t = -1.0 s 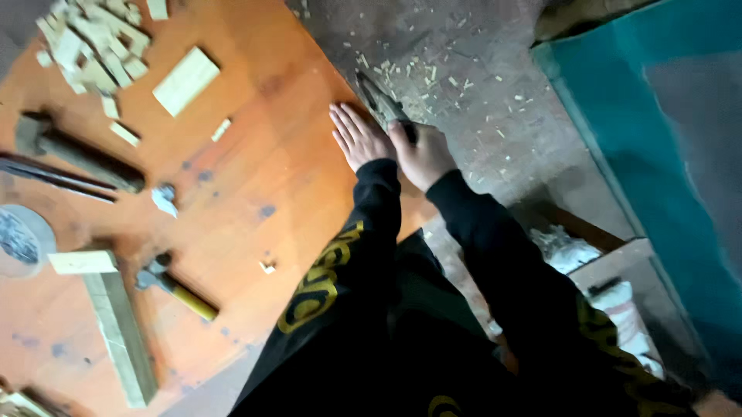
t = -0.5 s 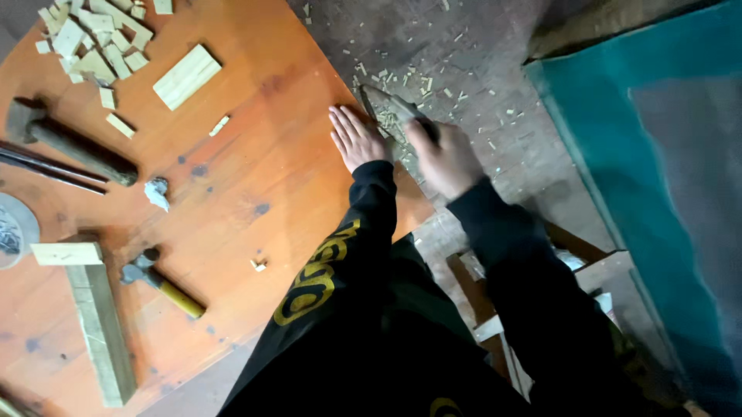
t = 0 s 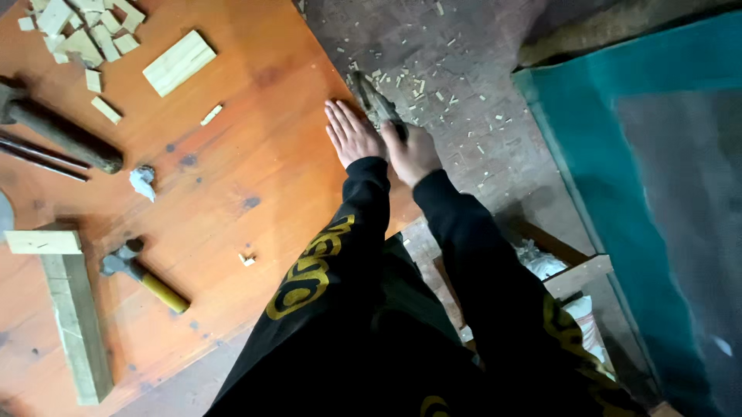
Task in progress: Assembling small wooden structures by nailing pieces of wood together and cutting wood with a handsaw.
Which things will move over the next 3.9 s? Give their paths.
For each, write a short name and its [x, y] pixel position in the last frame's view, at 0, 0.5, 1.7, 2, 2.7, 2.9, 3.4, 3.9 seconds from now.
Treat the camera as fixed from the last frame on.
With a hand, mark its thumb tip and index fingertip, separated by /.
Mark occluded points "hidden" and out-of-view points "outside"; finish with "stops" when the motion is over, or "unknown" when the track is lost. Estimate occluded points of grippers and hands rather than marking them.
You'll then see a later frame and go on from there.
metal-framed handsaw with black handle: [379, 104] [396, 117] [399, 119] [375, 98] [388, 117] [376, 106] [389, 118] [384, 113]
right hand: [381, 121]/[392, 150] [403, 131]/[412, 163] [416, 135]/[424, 176] [385, 110]/[386, 127] [415, 141]/[422, 175] [384, 128]/[394, 158] [406, 126]/[421, 161] [398, 137]/[404, 165]

